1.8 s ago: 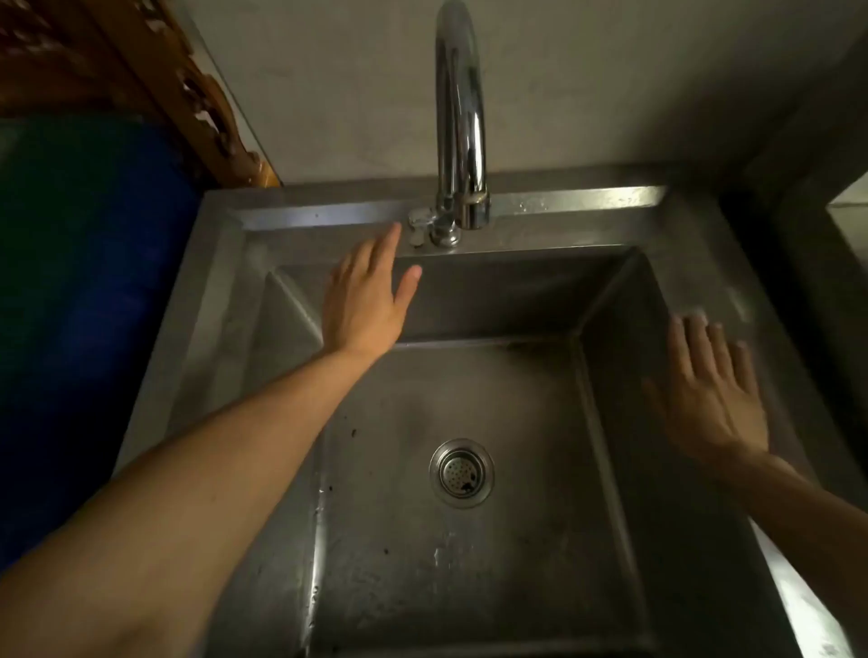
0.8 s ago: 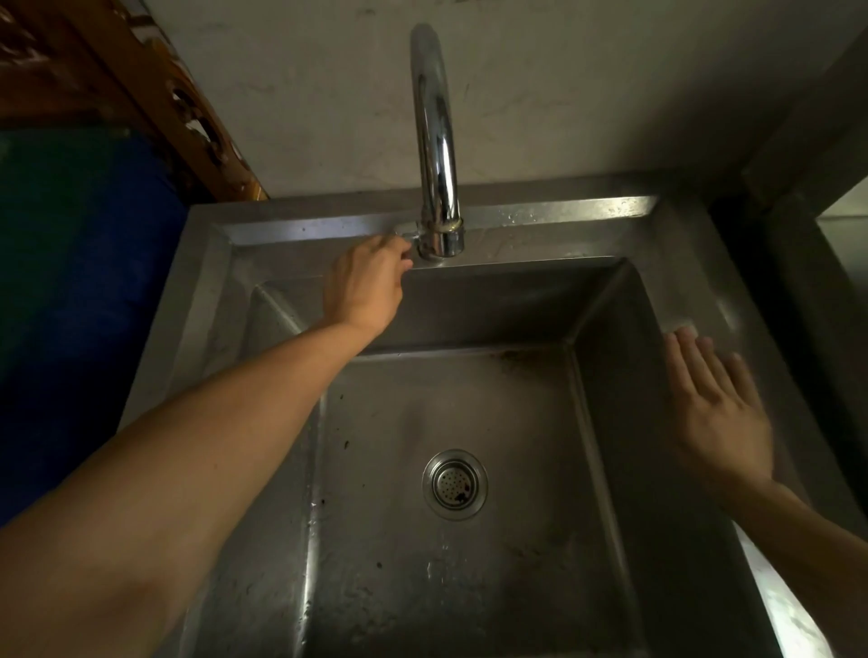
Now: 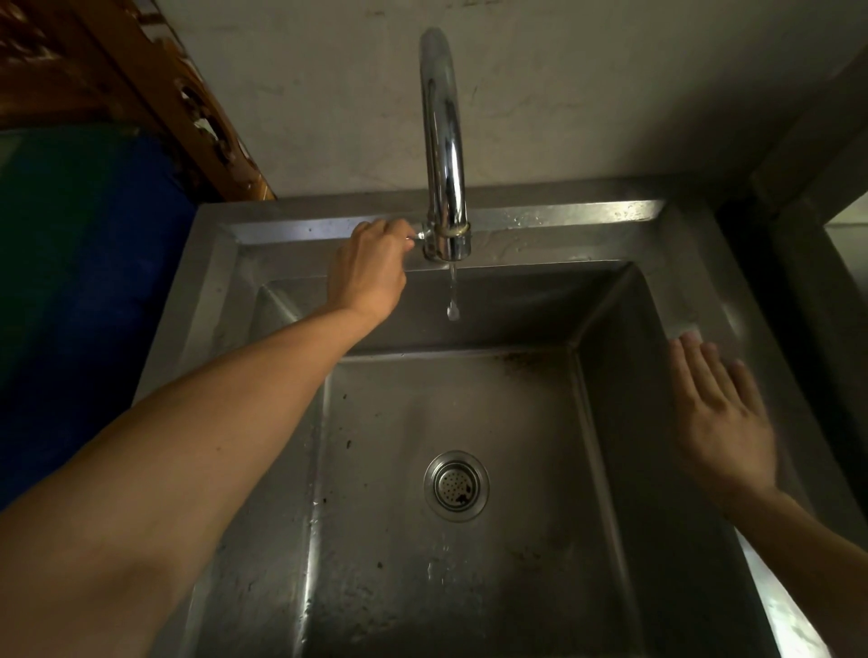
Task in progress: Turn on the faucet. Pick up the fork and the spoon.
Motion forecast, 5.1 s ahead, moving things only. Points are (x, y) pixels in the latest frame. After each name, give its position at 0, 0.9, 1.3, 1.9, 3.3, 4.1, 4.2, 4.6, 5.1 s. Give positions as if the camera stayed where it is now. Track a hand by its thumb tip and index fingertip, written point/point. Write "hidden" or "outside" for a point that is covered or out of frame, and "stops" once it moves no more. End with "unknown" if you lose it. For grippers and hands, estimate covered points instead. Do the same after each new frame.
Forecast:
left hand: (381, 259)/(397, 245) (385, 247)/(398, 241) (396, 245)/(389, 215) unknown
right hand: (671, 418)/(678, 345) (668, 414)/(682, 345) (635, 365)/(663, 302) (675, 51)/outside unknown

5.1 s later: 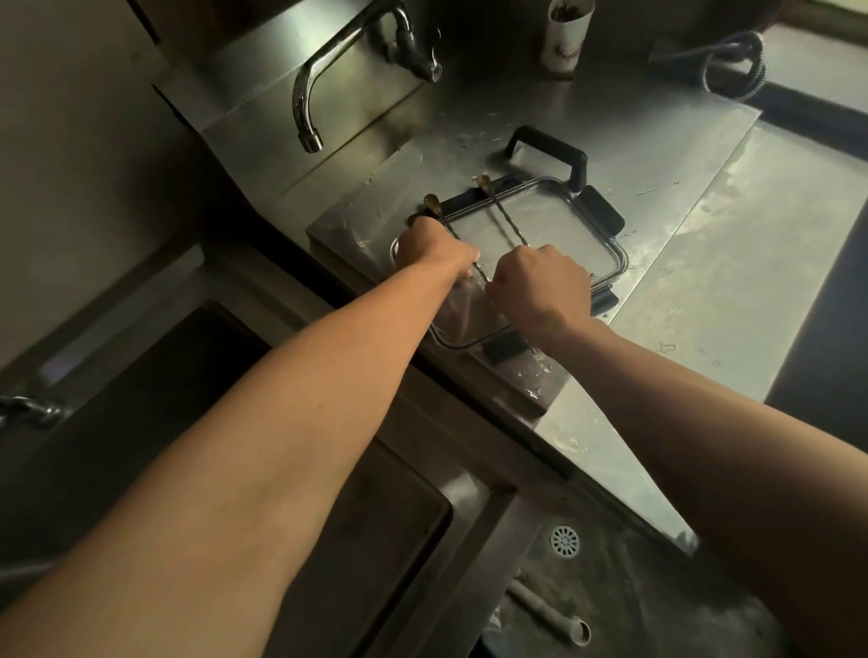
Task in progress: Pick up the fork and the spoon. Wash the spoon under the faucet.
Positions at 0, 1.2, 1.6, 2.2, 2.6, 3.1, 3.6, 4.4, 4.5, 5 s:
twisted bar spoon with fork end: (481, 274) outside outside outside outside (23, 650) (5, 627) (6, 621) (8, 620) (3, 626)
left hand: (472, 250)/(454, 254) outside outside outside (15, 644)/(22, 643) (52, 598)/(58, 597) (32, 576)/(38, 577) (32, 573)/(38, 575) (33, 574)/(39, 575) (40, 582)/(37, 582)
right hand: (502, 277)/(506, 283) outside outside outside outside (21, 537)/(27, 547) outside/(14, 519) outside/(8, 522) outside/(10, 520) outside

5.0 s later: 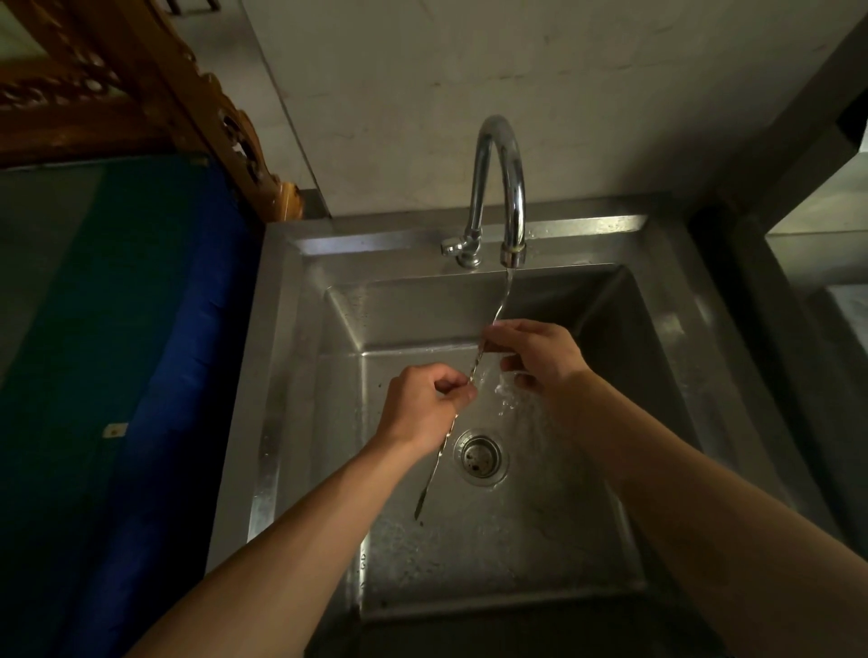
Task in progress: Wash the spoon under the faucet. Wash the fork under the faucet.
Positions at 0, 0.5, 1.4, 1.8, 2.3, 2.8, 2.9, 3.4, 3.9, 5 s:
twisted bar spoon with fork end: (462, 403) (458, 403) (454, 391) (446, 386) (410, 353) (406, 353) (408, 355) (414, 393) (415, 394) (435, 374)
left hand: (475, 389)/(471, 386) (477, 386)/(470, 386) (471, 379)/(466, 379) (461, 382)/(456, 382) (407, 361)/(421, 351) (403, 346)/(406, 352) (407, 352)/(408, 353) (414, 393)/(416, 401) (415, 396)/(417, 401) (434, 375)/(435, 384)
right hand: (485, 325)/(484, 333) (485, 317)/(491, 321) (487, 311)/(494, 314) (489, 315)/(493, 308) (456, 384)/(446, 383) (412, 405)/(412, 398) (410, 413)/(410, 406) (440, 350)/(438, 345) (466, 330)/(464, 339) (490, 300)/(487, 312)

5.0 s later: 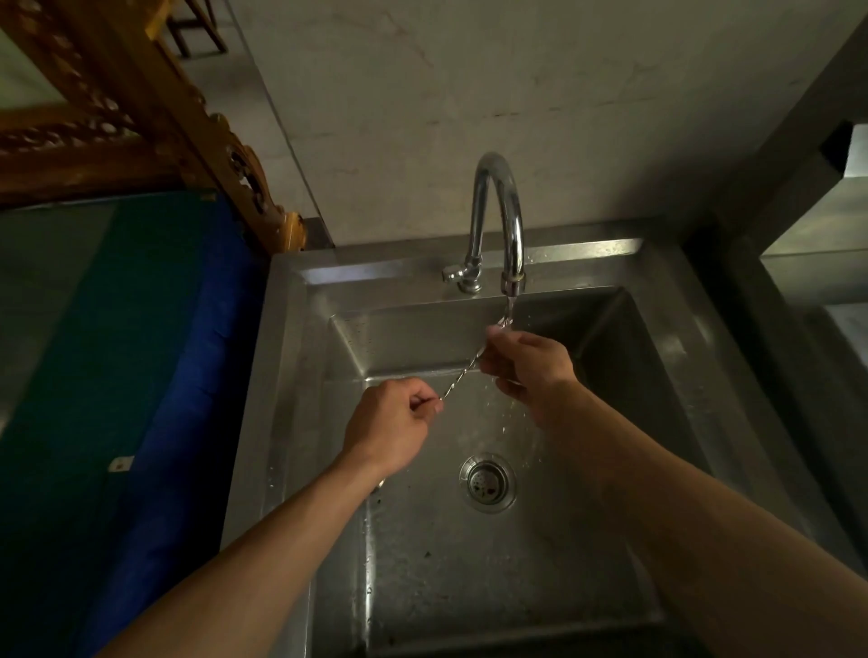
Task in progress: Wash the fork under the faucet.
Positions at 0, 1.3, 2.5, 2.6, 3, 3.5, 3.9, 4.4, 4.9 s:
twisted bar spoon with fork end: (439, 402) (443, 401) (446, 404) (446, 403) (444, 402) (448, 398) (450, 395) (450, 388) (456, 387)
left hand: (438, 403)/(440, 412) (441, 406)/(439, 413) (451, 413)/(440, 414) (451, 412)/(439, 412) (452, 411)/(441, 413) (455, 404)/(443, 408) (457, 400)/(447, 405) (448, 393)/(443, 399) (448, 390)/(455, 401)
right hand: (492, 327)/(489, 339) (490, 330)/(491, 343) (494, 324)/(489, 329) (487, 328)/(486, 326) (487, 324)/(488, 322) (494, 321)/(488, 328) (498, 319)/(491, 324) (493, 318)/(488, 318) (490, 318)/(484, 328)

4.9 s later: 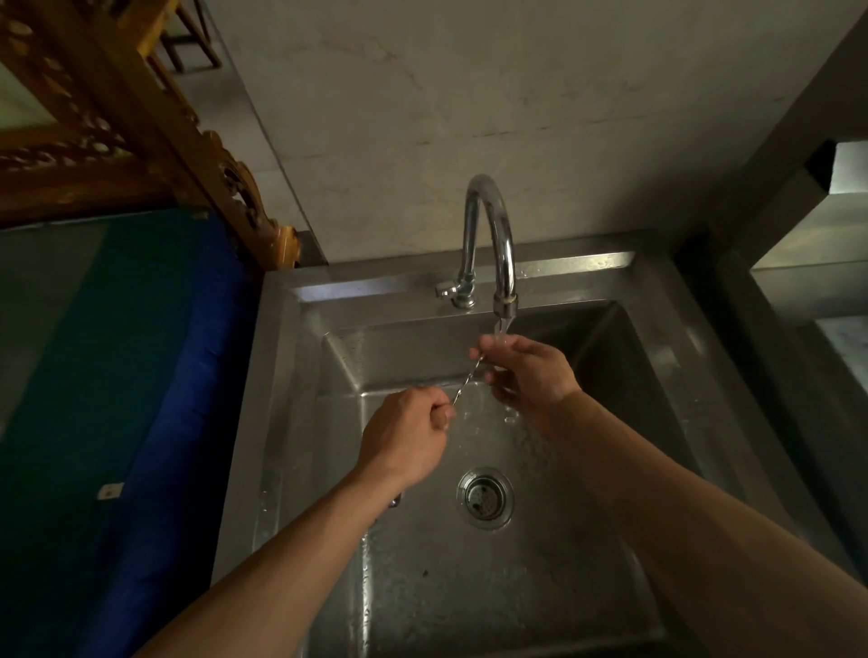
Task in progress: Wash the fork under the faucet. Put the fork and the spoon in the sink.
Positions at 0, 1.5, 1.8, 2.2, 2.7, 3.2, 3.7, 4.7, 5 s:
twisted bar spoon with fork end: (450, 407) (561, 311) (526, 329) (413, 375) (404, 395) (461, 457) (477, 544) (484, 557) (487, 566)
left hand: (443, 410)/(449, 421) (509, 333)/(502, 345) (487, 341)/(483, 362) (360, 398)/(355, 418) (339, 416)/(332, 437) (405, 450)/(403, 454) (432, 543)/(425, 541) (446, 539)/(438, 527) (524, 468)/(517, 451)
right hand: (483, 337)/(477, 347) (548, 309)/(550, 316) (524, 323)/(528, 327) (507, 323)/(502, 329) (498, 339)/(499, 354) (527, 447)/(521, 440) (528, 530)/(526, 533) (523, 528)/(521, 526) (550, 447)/(558, 450)

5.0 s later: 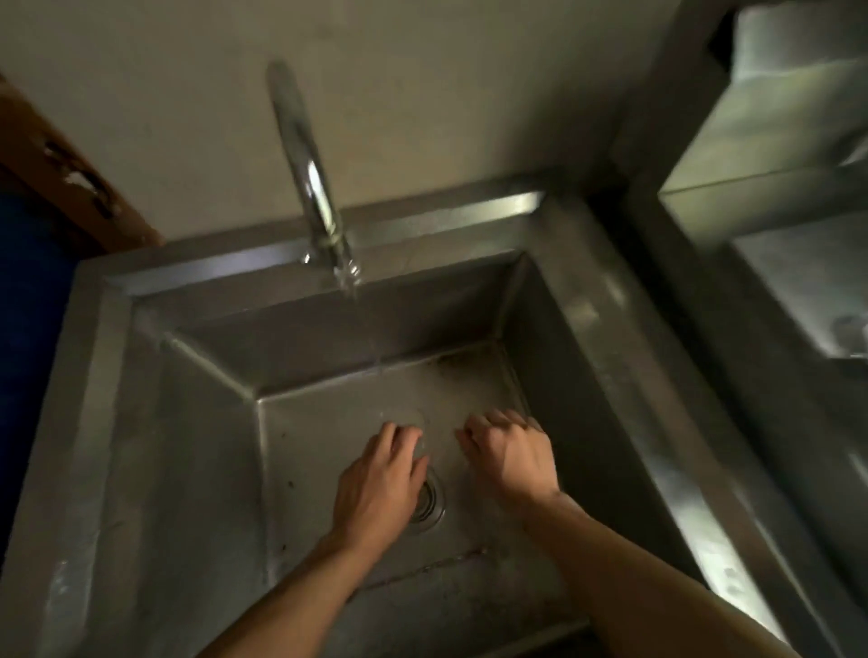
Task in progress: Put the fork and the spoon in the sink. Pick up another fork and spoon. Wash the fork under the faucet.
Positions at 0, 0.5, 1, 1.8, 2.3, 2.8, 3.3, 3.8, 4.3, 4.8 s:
twisted bar spoon with fork end: hidden outside outside outside outside (456, 303) (295, 392) (280, 411) (267, 388) (268, 384)
left hand: (431, 463)/(420, 444) (812, 258)/(786, 212) outside outside outside (391, 328)/(399, 322) (216, 441)/(223, 438) (214, 448)/(220, 451) (200, 429)/(206, 430) (207, 419)/(209, 423)
right hand: (457, 433)/(469, 435) outside outside outside outside (527, 314)/(512, 289) (369, 372)/(395, 341) (356, 378)/(369, 355) (343, 343)/(350, 334) (333, 342)/(345, 334)

